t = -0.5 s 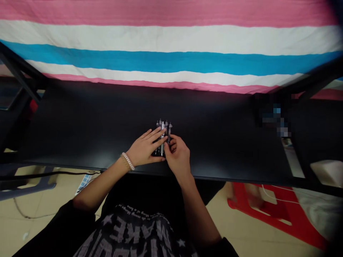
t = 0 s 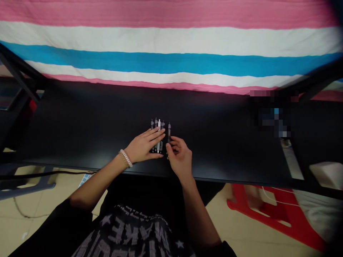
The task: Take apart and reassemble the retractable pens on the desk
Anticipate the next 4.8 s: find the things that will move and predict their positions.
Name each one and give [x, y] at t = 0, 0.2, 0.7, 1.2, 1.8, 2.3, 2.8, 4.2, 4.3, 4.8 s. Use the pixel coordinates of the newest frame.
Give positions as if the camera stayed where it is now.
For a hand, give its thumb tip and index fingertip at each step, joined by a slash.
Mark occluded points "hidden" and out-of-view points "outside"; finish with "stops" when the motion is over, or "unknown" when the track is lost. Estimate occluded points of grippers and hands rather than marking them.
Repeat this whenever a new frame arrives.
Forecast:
dark translucent retractable pen: [169, 138] [171, 141] [156, 143] [154, 144] [151, 140] [150, 141] [150, 144] [147, 154] [150, 150] [190, 128]
left hand: [163, 158]/[167, 136] [163, 159]/[168, 137] [154, 138]/[155, 131] [151, 136]/[147, 131] [147, 133]/[142, 128] [144, 132]/[139, 128] [144, 134]/[141, 131] [136, 131]/[139, 135] [138, 128]/[147, 131] [161, 151]/[169, 143]
right hand: [167, 144]/[169, 137] [169, 147]/[171, 141] [160, 155]/[157, 149] [163, 156]/[157, 148] [163, 153]/[162, 148] [166, 155]/[163, 153] [163, 155]/[161, 150] [156, 167]/[151, 164] [161, 164]/[156, 160] [189, 140]/[192, 135]

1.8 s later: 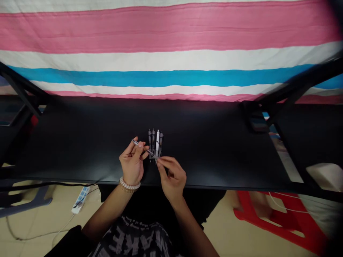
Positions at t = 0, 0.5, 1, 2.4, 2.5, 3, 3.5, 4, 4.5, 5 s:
dark translucent retractable pen: [161, 146] [161, 146] [161, 146] [161, 146] [161, 146] [161, 146] [162, 147] [155, 160] [154, 154] [152, 152]
dark translucent retractable pen: [146, 150] [146, 151] [146, 153] [143, 164] [146, 159] [185, 136] stops
left hand: [142, 143]/[138, 138] [139, 142]/[135, 138] [140, 144]/[137, 141] [131, 142]/[135, 146] [134, 139]/[142, 141] [157, 159]/[164, 152] [155, 156]/[163, 152] [145, 148]/[147, 140] [144, 142]/[143, 139] [141, 139]/[141, 137]
right hand: [158, 162]/[157, 157] [162, 164]/[158, 162] [159, 164]/[157, 159] [152, 177]/[148, 173] [157, 173]/[152, 169] [184, 148]/[186, 143] [158, 162]/[157, 163] [162, 175]/[159, 165] [165, 171]/[162, 166] [161, 165]/[160, 160]

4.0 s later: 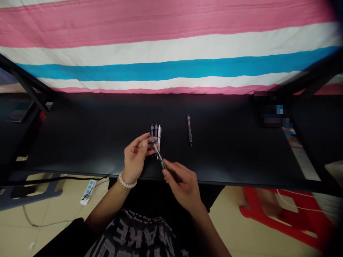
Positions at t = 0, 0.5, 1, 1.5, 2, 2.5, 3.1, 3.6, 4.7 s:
white retractable pen: [159, 140] [159, 140] [159, 140] [159, 140] [159, 140] [159, 140] [159, 140] [159, 140] [148, 148]
dark translucent retractable pen: [158, 154] [157, 148] [155, 146] [153, 147] [151, 148] [146, 152] [157, 147] [184, 133] [184, 133]
left hand: [148, 142]/[150, 135] [147, 136]/[146, 133] [144, 133]/[144, 131] [143, 135]/[143, 133] unknown
right hand: [165, 169]/[162, 159] [169, 165]/[165, 160] [164, 159]/[163, 154] [164, 158]/[161, 158] [161, 159]/[160, 155] [155, 165]/[154, 165] [167, 161]/[163, 160] [171, 149]/[171, 146] [157, 164]/[155, 155]

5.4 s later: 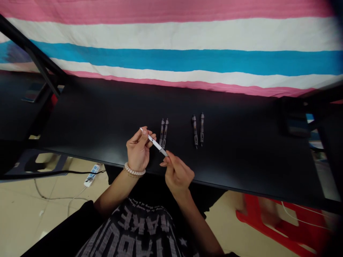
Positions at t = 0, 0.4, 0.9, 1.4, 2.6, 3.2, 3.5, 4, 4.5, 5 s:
dark translucent retractable pen: [165, 133] [165, 133] [165, 133] [165, 133] [165, 133] [165, 133] [165, 133] [169, 133] [160, 144] [160, 145]
white retractable pen: [155, 143] [154, 143] [154, 144] [155, 144] [152, 145] [154, 145] [186, 135] stops
left hand: [147, 129]/[146, 127] [145, 128]/[145, 127] [145, 129]/[144, 128] [147, 130]/[147, 129] [145, 129]/[146, 131] [140, 126]/[154, 129] [162, 141]/[167, 136] [162, 144]/[165, 140] [155, 133]/[156, 127] [154, 132]/[154, 129]
right hand: [167, 158]/[164, 151] [164, 158]/[163, 152] [166, 160]/[164, 154] [165, 158]/[163, 152] [162, 158]/[158, 158] [163, 163]/[160, 160] [186, 149]/[192, 145] [163, 149]/[161, 144] [163, 160]/[162, 152] [168, 162]/[166, 155]

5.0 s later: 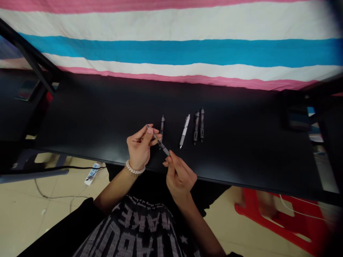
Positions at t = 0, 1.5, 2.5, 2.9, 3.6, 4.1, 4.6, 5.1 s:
dark translucent retractable pen: [162, 131] [162, 131] [162, 131] [162, 131] [163, 134] [156, 139] stops
dark translucent retractable pen: [160, 142] [160, 144] [149, 147] [159, 145] [181, 130] stops
left hand: [153, 129]/[153, 126] [147, 129]/[147, 127] [139, 125]/[144, 134] [152, 127]/[161, 127] [165, 131]/[162, 130] [152, 126]/[155, 122] [147, 126]/[148, 124] [139, 120]/[140, 120]
right hand: [169, 159]/[166, 152] [167, 155]/[168, 148] [157, 162]/[154, 162] [163, 161]/[161, 159] [179, 143]/[186, 138] [162, 153]/[153, 149] [164, 156]/[164, 148] [170, 155]/[169, 152]

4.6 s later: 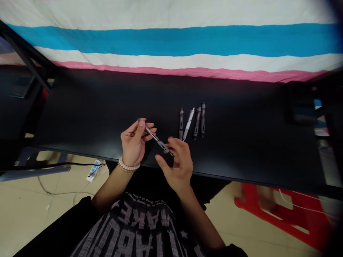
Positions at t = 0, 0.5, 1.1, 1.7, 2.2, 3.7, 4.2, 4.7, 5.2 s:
dark translucent retractable pen: [155, 138] [154, 135] [154, 136] [150, 136] [142, 139] [171, 128] [157, 126] [161, 124] [159, 122]
dark translucent retractable pen: [181, 125] [181, 125] [181, 125] [181, 125] [181, 125] [181, 125] [160, 126] [164, 124] [162, 122]
white retractable pen: [189, 125] [189, 125] [189, 125] [189, 125] [189, 125] [187, 125] [162, 126] [166, 125] [166, 122]
dark translucent retractable pen: [197, 122] [197, 122] [197, 122] [197, 122] [197, 122] [192, 123] [166, 125] [169, 125] [169, 122]
dark translucent retractable pen: [203, 120] [203, 120] [203, 120] [203, 120] [203, 120] [196, 119] [170, 124] [174, 122] [181, 126]
left hand: [145, 121]/[147, 120] [138, 116]/[139, 116] [144, 121]/[145, 120] [145, 123]/[147, 121] [126, 121]/[134, 131] [181, 154]/[183, 127] [167, 144]/[171, 118] [170, 144]/[174, 118] [173, 141]/[175, 115]
right hand: [164, 152]/[163, 145] [170, 151]/[169, 148] [165, 149]/[166, 143] [162, 151]/[155, 157] [156, 156]/[151, 151] [193, 125]/[191, 118] [166, 131]/[164, 122] [171, 130]/[170, 122] [180, 133]/[182, 129]

